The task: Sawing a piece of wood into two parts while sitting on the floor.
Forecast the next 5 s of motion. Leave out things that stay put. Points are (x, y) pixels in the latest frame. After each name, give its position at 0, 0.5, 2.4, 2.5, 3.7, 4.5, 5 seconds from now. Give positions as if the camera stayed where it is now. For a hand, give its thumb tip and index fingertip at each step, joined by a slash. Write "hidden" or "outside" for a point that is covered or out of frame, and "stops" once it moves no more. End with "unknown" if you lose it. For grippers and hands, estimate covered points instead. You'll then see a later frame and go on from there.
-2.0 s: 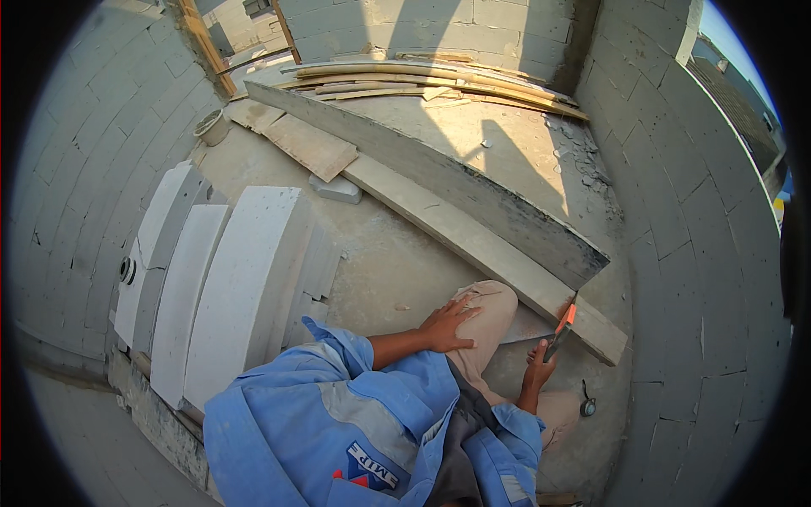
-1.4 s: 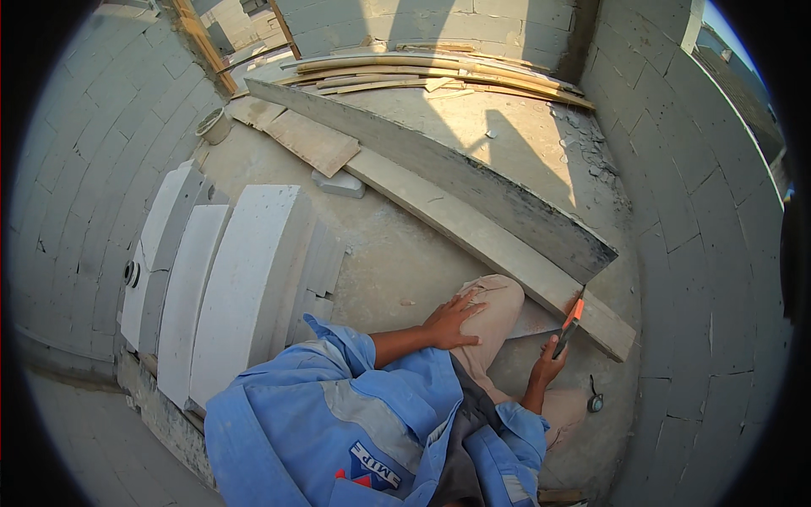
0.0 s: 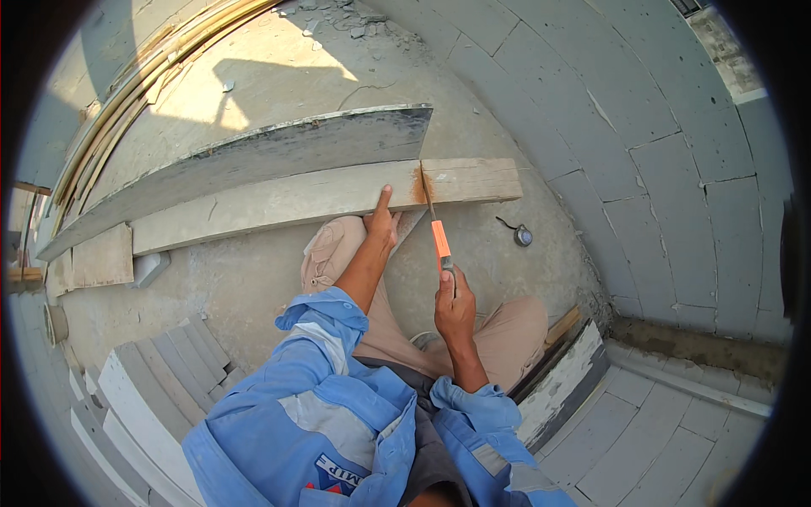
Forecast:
hand saw with orange and black handle: (438, 233) (438, 260) (423, 191) (423, 203) (429, 250) (432, 193) (432, 200)
left hand: (389, 187)/(379, 194) (381, 186)/(377, 190) (373, 188)/(385, 192) (371, 185)/(381, 189) (367, 182)/(373, 184) (380, 184)/(383, 186) (381, 185)/(381, 189)
right hand: (444, 270)/(443, 265) (440, 294)/(443, 282) (422, 227)/(430, 219) (421, 244)/(428, 235) (424, 286)/(431, 272) (426, 227)/(433, 220) (431, 239)/(437, 229)

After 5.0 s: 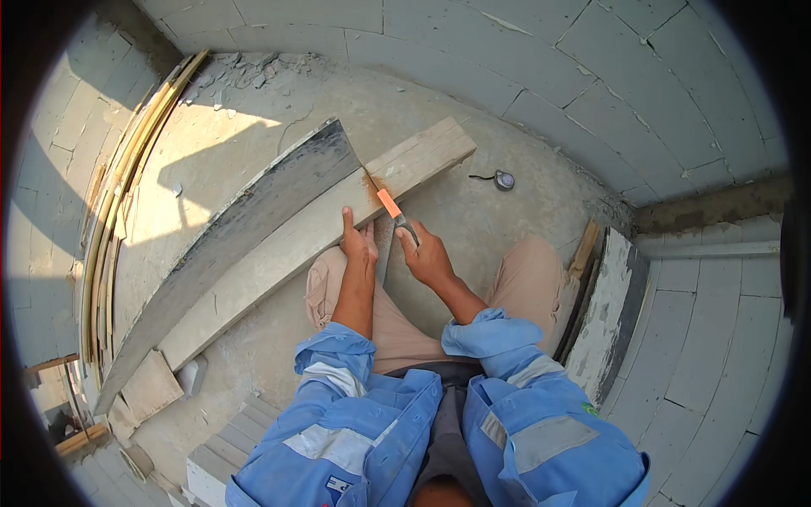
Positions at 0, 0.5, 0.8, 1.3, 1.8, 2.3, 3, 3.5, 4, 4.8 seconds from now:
hand saw with orange and black handle: (387, 200) (390, 212) (397, 230) (383, 214) (386, 194) (383, 182) (404, 239) (387, 214) (387, 204) (431, 276)
right hand: (403, 236)/(407, 223) (408, 247)/(412, 235) (412, 261)/(414, 249) (404, 242)/(408, 231) (400, 226)/(403, 222) (396, 211)/(401, 206) (422, 273)/(424, 260) (408, 247)/(410, 238) (405, 241)/(407, 232) (452, 320)/(452, 300)

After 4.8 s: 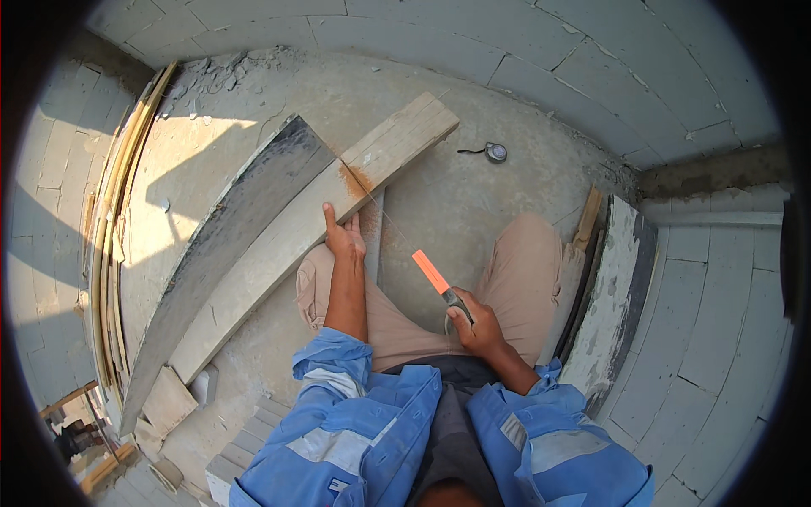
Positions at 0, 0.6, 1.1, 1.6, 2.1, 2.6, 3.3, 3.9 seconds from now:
hand saw with orange and black handle: (424, 265) (397, 233) (418, 259) (422, 266) (389, 227) (374, 213) (402, 242) (359, 179)
left hand: (325, 206)/(332, 205) (325, 204)/(332, 202) (324, 203)/(332, 201) (325, 203)/(333, 201) (323, 204)/(331, 200) (323, 203)/(334, 198) (322, 203)/(332, 200) (344, 210)/(356, 213)
right hand: (449, 310)/(449, 288) (424, 276)/(425, 258) (434, 297)/(434, 278) (440, 304)/(441, 287) (404, 260)/(407, 249) (393, 244)/(397, 230) (415, 279)/(419, 263) (374, 205)/(379, 196)

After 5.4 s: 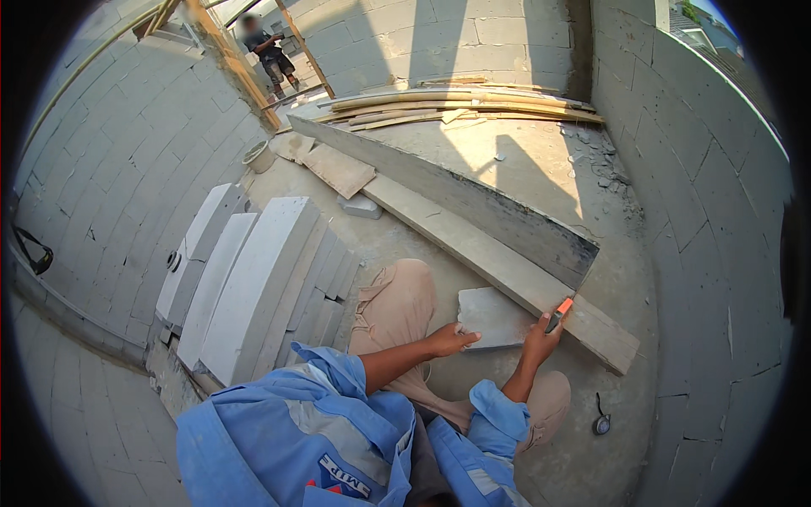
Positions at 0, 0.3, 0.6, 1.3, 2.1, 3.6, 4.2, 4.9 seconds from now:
hand saw with orange and black handle: (564, 308) (565, 307) (567, 314) (546, 345) (551, 335) (538, 358) (536, 365) (572, 321)
left hand: (480, 335)/(471, 338) (495, 339)/(487, 348) (518, 322)/(515, 345) (529, 284)/(531, 299) (528, 281)/(528, 302) (525, 286)/(526, 301) (528, 287)/(529, 301) (534, 290)/(536, 302)
right hand: (546, 312)/(550, 315) (552, 313)/(555, 314) (553, 324)/(553, 328) (531, 366)/(527, 371) (540, 354)/(535, 363) (527, 373)/(518, 379) (524, 377)/(517, 383) (561, 339)/(551, 350)

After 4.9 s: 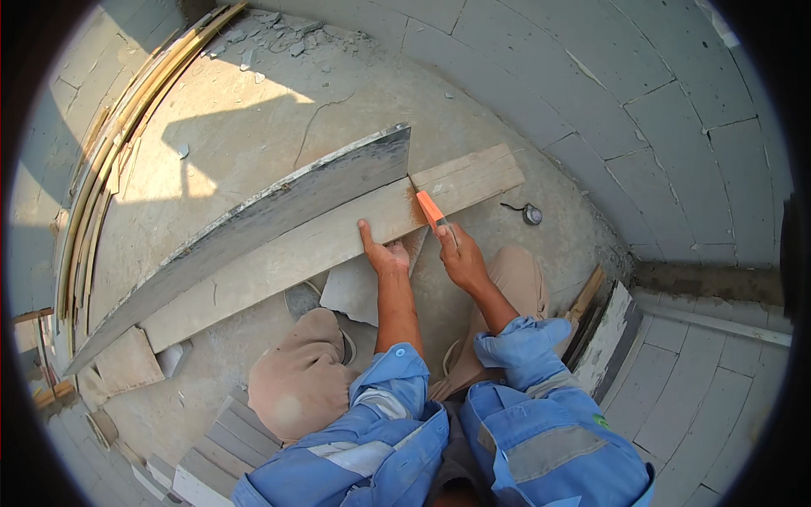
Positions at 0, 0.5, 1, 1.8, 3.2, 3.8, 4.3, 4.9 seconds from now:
hand saw with orange and black handle: (428, 207) (433, 234) (449, 256) (422, 204) (447, 254) (431, 226) (444, 255) (432, 232)
right hand: (445, 235)/(442, 246) (455, 264)/(449, 268) (473, 284)/(461, 290) (435, 227)/(431, 239) (461, 280)/(455, 281) (453, 245)/(449, 260) (461, 281)/(456, 287) (452, 259)/(449, 268)

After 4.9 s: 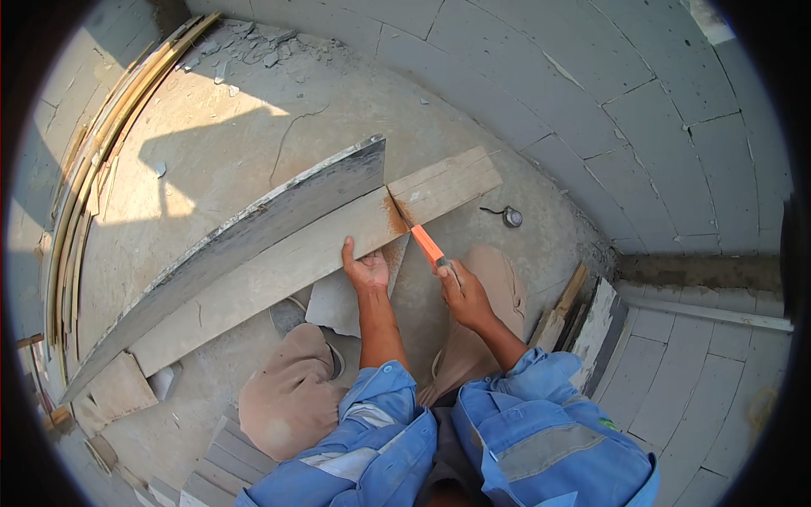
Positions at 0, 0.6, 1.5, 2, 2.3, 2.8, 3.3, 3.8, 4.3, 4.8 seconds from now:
hand saw with orange and black handle: (424, 241) (423, 232) (467, 298) (451, 289) (408, 215) (429, 245) (448, 274) (460, 307) (410, 226) (401, 227)
right hand: (445, 268)/(442, 275) (441, 259)/(435, 264) (480, 327)/(470, 327) (470, 322)/(462, 320) (427, 252)/(424, 253) (442, 287)/(441, 286) (464, 306)/(457, 304) (476, 339)/(467, 334) (421, 257)/(419, 255) (415, 263)/(409, 252)

